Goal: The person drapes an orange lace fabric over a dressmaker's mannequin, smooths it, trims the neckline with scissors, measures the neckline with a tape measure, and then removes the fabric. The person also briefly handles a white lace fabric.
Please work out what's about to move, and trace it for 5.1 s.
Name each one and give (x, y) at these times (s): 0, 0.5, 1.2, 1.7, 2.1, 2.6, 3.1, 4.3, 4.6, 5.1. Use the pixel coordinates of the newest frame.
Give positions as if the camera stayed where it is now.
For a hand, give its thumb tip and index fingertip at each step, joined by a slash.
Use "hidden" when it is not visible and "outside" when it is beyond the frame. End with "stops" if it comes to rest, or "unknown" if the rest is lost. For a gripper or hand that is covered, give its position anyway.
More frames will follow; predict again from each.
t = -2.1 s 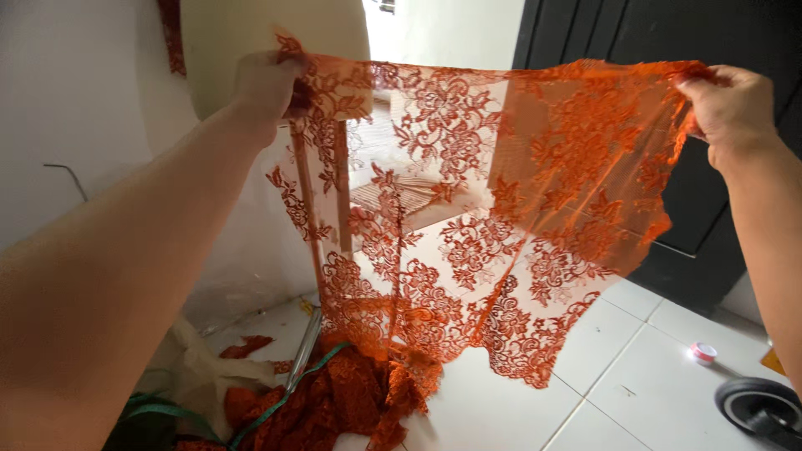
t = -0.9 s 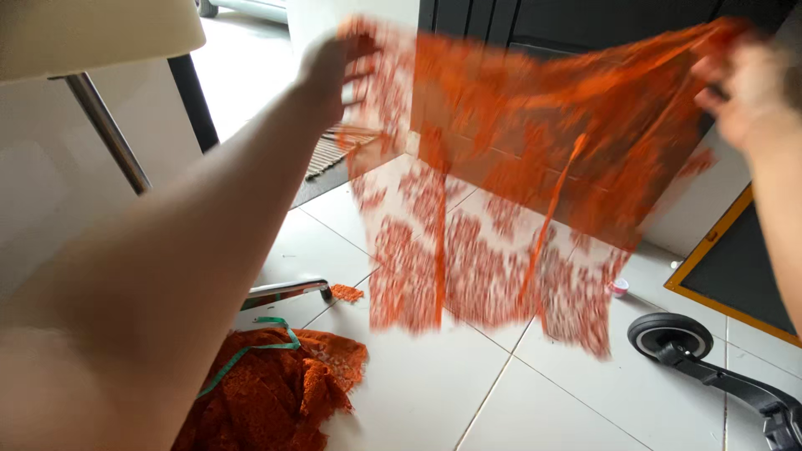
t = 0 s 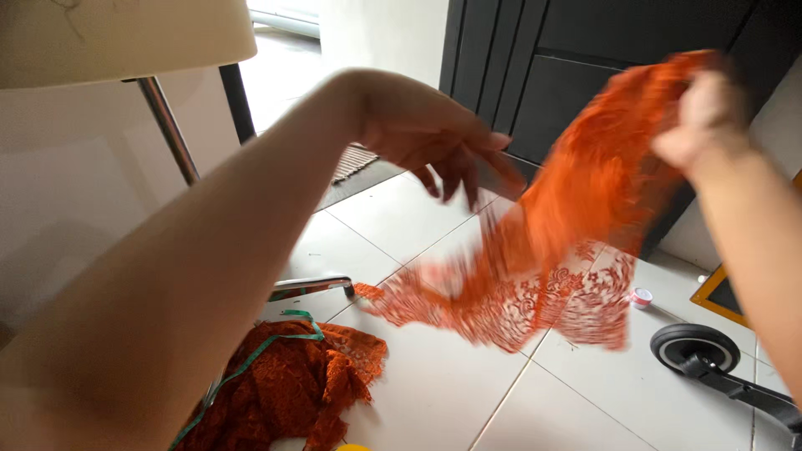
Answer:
orange floral lace fabric: (551, 232) (498, 241) (419, 241) (390, 192) (422, 199) (461, 209) (476, 282) (487, 371) stops
left hand: (480, 136)/(486, 168) (485, 119)/(484, 106) (396, 29)/(409, 32) outside (230, 5)/(229, 6) (241, 5)/(250, 8) (378, 130)/(387, 135) (324, 367)/(321, 366) (190, 336)/(199, 340) outside
right hand: (697, 65)/(671, 71) (479, 78)/(462, 90) (469, 160)/(464, 164) (549, 140)/(546, 147) (603, 105)/(598, 108) (661, 71)/(656, 77) (620, 126)/(612, 126) (482, 338)/(487, 340) (324, 327)/(324, 327) (188, 278)/(191, 278)

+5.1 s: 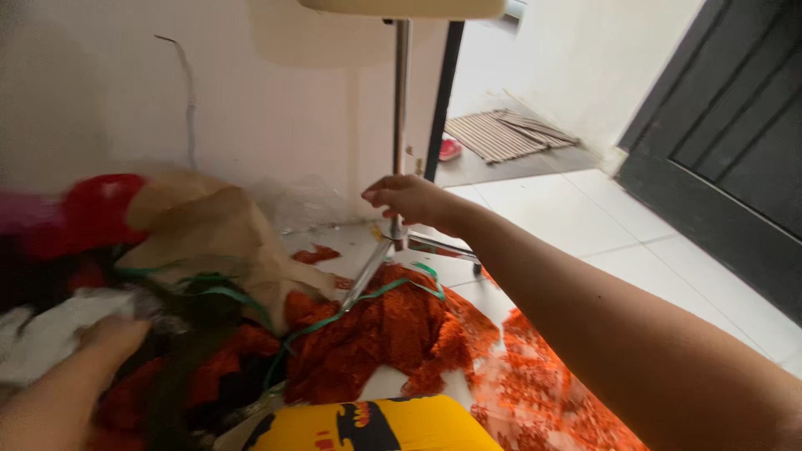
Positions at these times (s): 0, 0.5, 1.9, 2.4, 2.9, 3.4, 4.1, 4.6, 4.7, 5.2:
white lace fabric: (60, 336) (108, 313) outside hidden hidden hidden hidden hidden hidden hidden
left hand: (151, 318)/(141, 329) (151, 312)/(145, 318) outside unknown
right hand: (372, 198)/(367, 198) (426, 191)/(416, 194) outside unknown

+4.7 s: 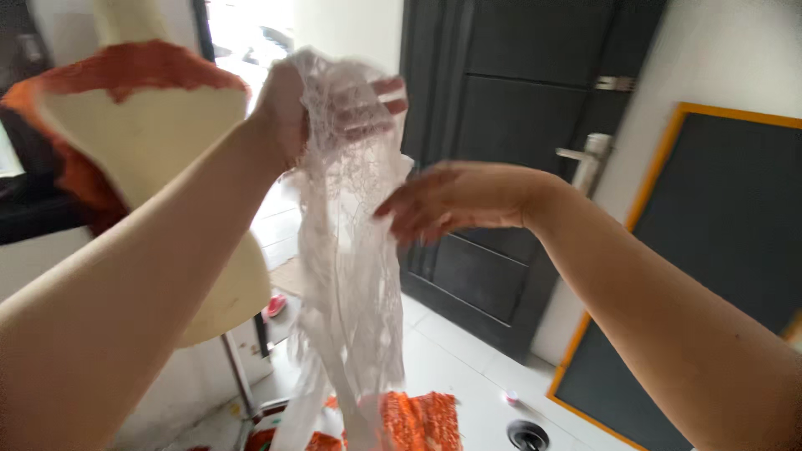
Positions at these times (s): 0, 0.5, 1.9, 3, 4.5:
white lace fabric: (351, 251) (157, 306) hidden hidden hidden
left hand: (312, 58)/(369, 71) outside/(70, 52) unknown
right hand: (403, 202)/(381, 202) (116, 148)/(66, 168) unknown

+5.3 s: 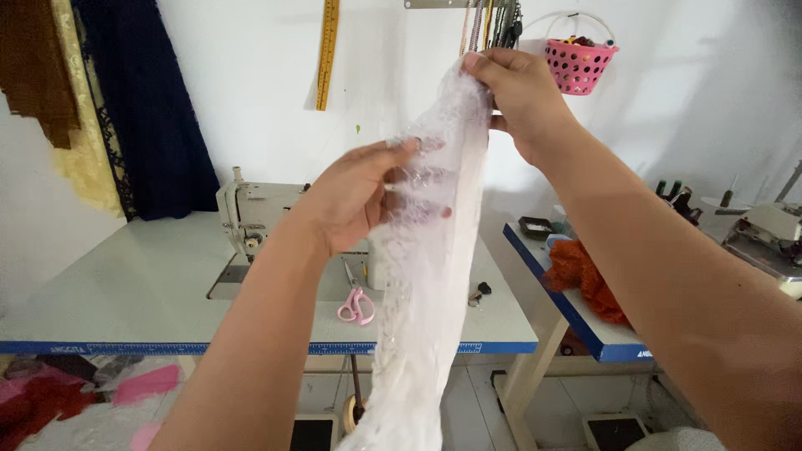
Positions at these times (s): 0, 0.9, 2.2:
white lace fabric: (424, 269) (394, 312) (332, 241)
left hand: (409, 136)/(437, 151) (411, 165)/(418, 190) (313, 63)/(295, 65)
right hand: (470, 60)/(461, 73) (472, 183)/(460, 212) (444, 118)/(437, 126)

